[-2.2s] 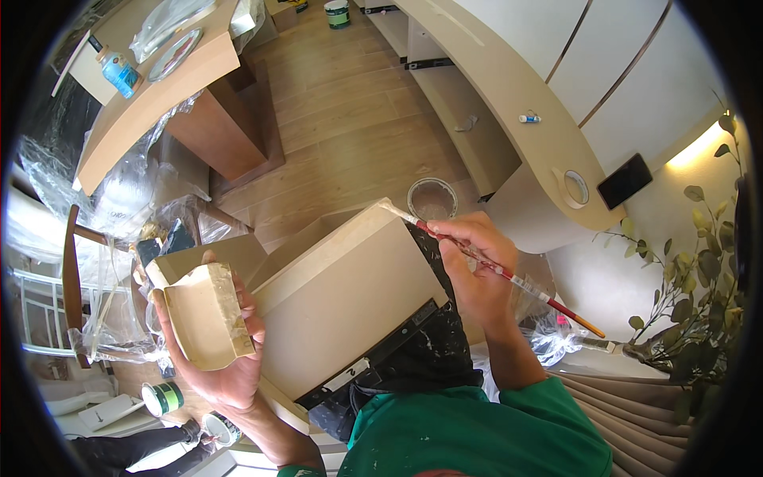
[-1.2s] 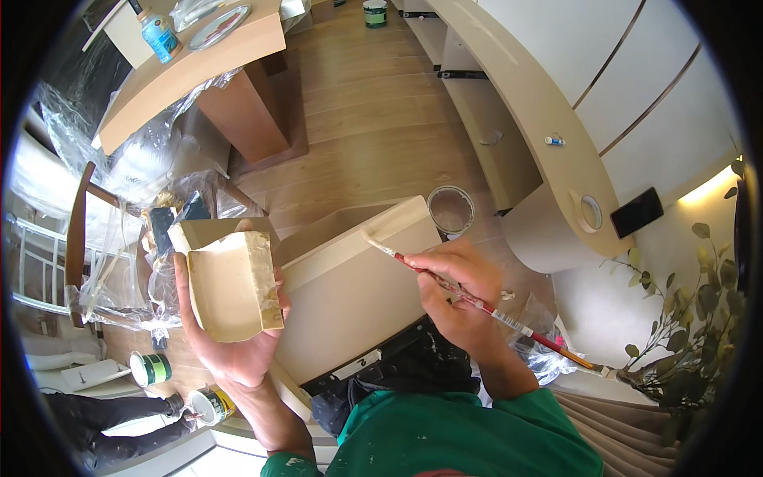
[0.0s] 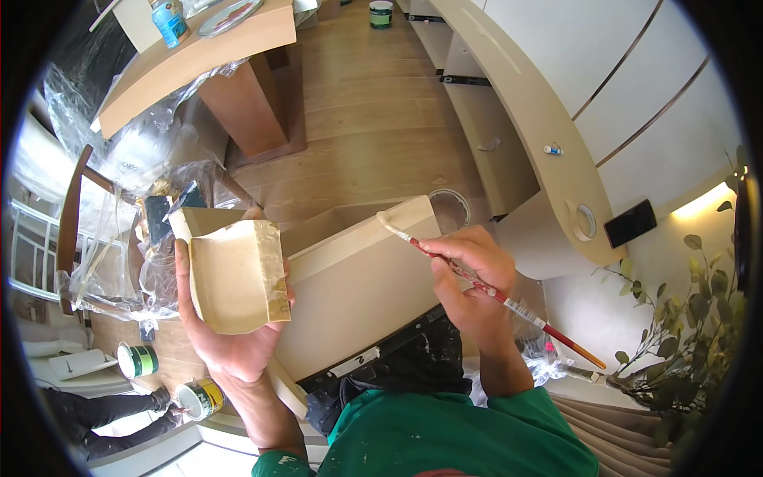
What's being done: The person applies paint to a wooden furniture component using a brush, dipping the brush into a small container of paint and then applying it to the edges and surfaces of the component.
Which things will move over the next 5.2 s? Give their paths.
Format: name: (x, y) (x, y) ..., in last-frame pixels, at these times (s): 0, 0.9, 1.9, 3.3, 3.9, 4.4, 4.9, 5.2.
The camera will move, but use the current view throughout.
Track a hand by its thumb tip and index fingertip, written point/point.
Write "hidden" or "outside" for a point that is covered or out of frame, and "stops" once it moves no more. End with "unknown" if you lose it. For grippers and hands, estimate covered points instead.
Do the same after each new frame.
thin red paintbrush: (491, 291) (498, 283) (527, 264) (503, 297) (454, 327) (419, 336) (422, 338) (458, 316)
small cut-off container of beige paint: (237, 277) (237, 276) (244, 271) (261, 285) (229, 245) (228, 253) stops
left hand: (178, 255)/(240, 213) (179, 255)/(241, 214) (182, 249)/(239, 212) (193, 253)/(253, 228) (170, 231)/(209, 200) (165, 240)/(204, 206) stops
right hand: (433, 263)/(427, 246) (444, 251)/(438, 237) (484, 240)/(485, 224) (473, 309)/(446, 289) (419, 308)/(415, 285) (387, 311)/(376, 292) (389, 306)/(377, 287) (420, 290)/(415, 266)

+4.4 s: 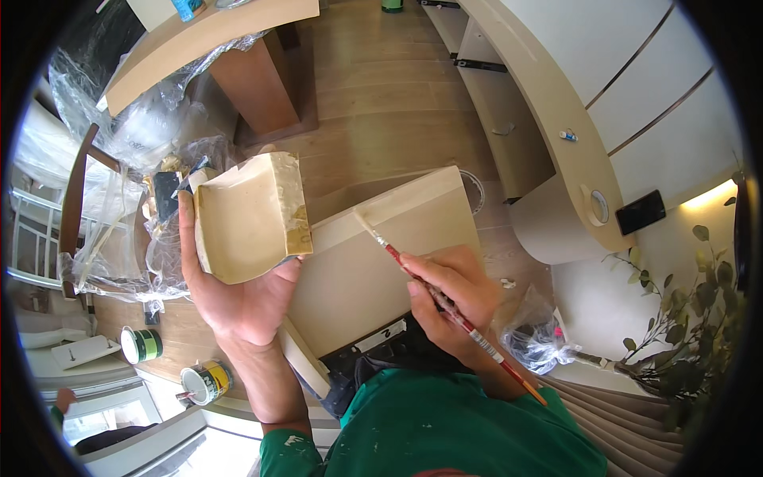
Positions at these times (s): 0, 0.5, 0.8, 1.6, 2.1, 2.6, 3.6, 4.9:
thin red paintbrush: (451, 306) (454, 309) (488, 287) (487, 295) (481, 303) (490, 294) (457, 308) (470, 307)
left hand: (182, 205)/(228, 167) (182, 205)/(226, 167) (181, 204)/(228, 166) (181, 205)/(231, 165) (183, 203)/(228, 165) (183, 205)/(228, 166) (186, 202)/(239, 166) (183, 202)/(242, 160)
right hand: (417, 282)/(409, 260) (420, 276)/(410, 255) (449, 261)/(448, 235) (453, 259)/(438, 235) (437, 268)/(418, 248) (449, 258)/(432, 236) (409, 278)/(384, 259) (426, 277)/(408, 257)

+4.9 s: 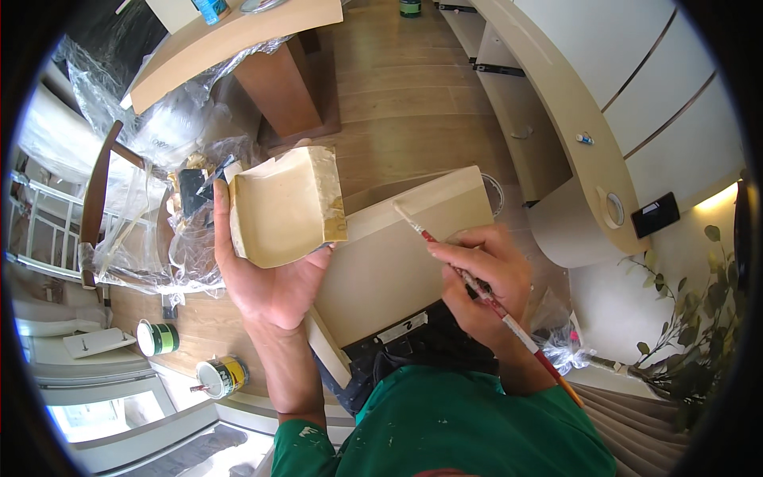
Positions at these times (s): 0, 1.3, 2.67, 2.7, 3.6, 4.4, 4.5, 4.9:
thin red paintbrush: (489, 299) (547, 257) (314, 325) (315, 322) (480, 288) (402, 334) (398, 335) (396, 340)
small cut-off container of beige paint: (286, 206) (281, 210) (252, 340) (253, 339) (250, 319) (244, 329) stops
left hand: (217, 193)/(275, 156) (217, 190)/(286, 151) (192, 338)/(231, 290) (193, 335)/(234, 288) (201, 320)/(226, 281) (200, 328)/(234, 285) stops
right hand: (448, 271)/(432, 249) (507, 223)/(506, 199) (290, 348)/(260, 354) (292, 343)/(260, 348) (442, 293)/(422, 279) (369, 315)/(348, 291) stops

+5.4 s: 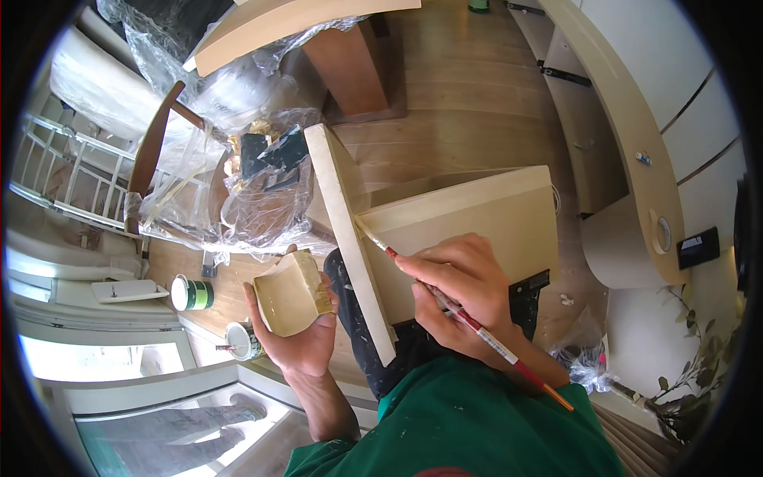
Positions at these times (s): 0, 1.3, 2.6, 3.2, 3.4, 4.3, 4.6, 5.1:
thin red paintbrush: (460, 314) (456, 325) (460, 323) (465, 330) (469, 324) (478, 319) (490, 314) (470, 318)
right hand: (421, 288)/(405, 261) (421, 289)/(405, 265) (419, 285)/(401, 259) (426, 287)/(408, 261) (428, 286)/(409, 261) (428, 279)/(416, 254) (434, 276)/(422, 252) (420, 281)/(403, 256)

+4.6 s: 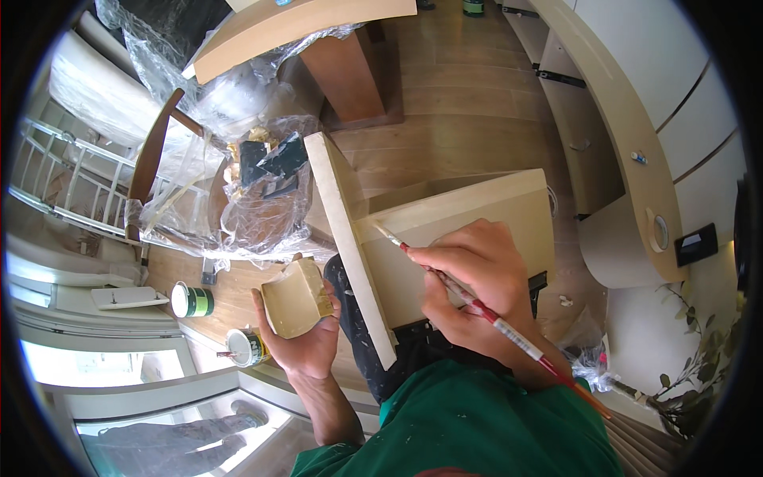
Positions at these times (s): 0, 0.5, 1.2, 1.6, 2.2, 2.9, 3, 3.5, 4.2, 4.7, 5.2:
thin red paintbrush: (489, 315) (469, 319) (469, 327) (472, 327) (480, 322) (484, 315) (495, 312) (492, 303) (427, 323) (443, 320) (474, 332)
small cut-off container of beige paint: (296, 298) (294, 297) (294, 297) (295, 298) (296, 298) (297, 297) (300, 297) (305, 302) (324, 318) (319, 314) (319, 310)
left hand: (257, 293)/(296, 258) (257, 292)/(295, 259) (257, 293)/(294, 260) (257, 293)/(294, 260) (258, 294)/(295, 260) (258, 294)/(295, 258) (259, 294)/(296, 259) (254, 300)/(290, 267) (260, 314)/(317, 273) (258, 308)/(313, 271) (261, 306)/(307, 273)
right hand: (434, 279)/(421, 256) (419, 284)/(403, 259) (418, 285)/(395, 267) (427, 289)/(403, 263) (439, 289)/(415, 261) (447, 275)/(428, 256) (457, 273)/(441, 254) (459, 302)/(441, 284) (374, 325)/(346, 326) (408, 326)/(374, 325) (437, 332)/(409, 331)

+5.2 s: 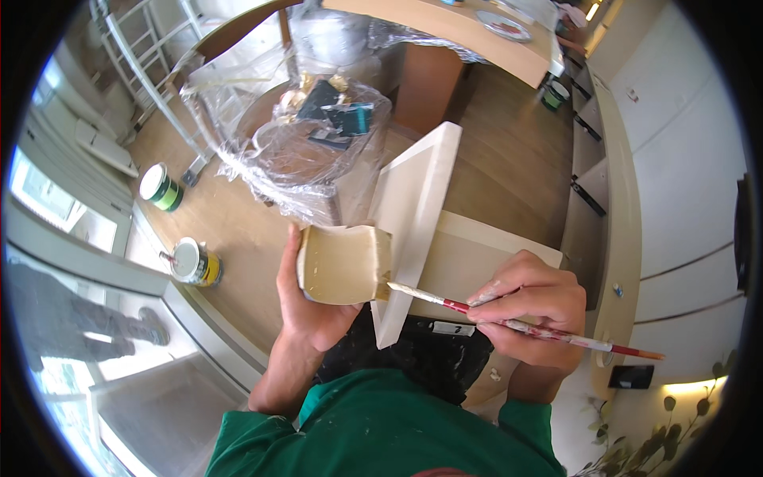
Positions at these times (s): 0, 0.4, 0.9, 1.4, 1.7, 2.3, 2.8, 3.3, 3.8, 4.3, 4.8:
thin red paintbrush: (522, 327) (527, 328) (498, 333) (509, 329) (497, 335) (505, 335) (481, 329) (525, 335) (477, 329) (493, 327) (495, 329)
small cut-off container of beige paint: (343, 265) (316, 250) (309, 244) stops
left hand: (285, 230)/(352, 226) (271, 221)/(325, 212) (277, 219)/(330, 207) (271, 217)/(327, 204) stops
right hand: (482, 322)/(477, 308) (505, 309)/(514, 289) (482, 306)/(495, 281) (493, 302)/(506, 279) (483, 298)/(496, 273) (492, 301)/(503, 280) (462, 288)/(475, 264) (511, 299)/(518, 280) (454, 286)/(470, 264) (478, 287)/(484, 264) (470, 286)/(485, 263)

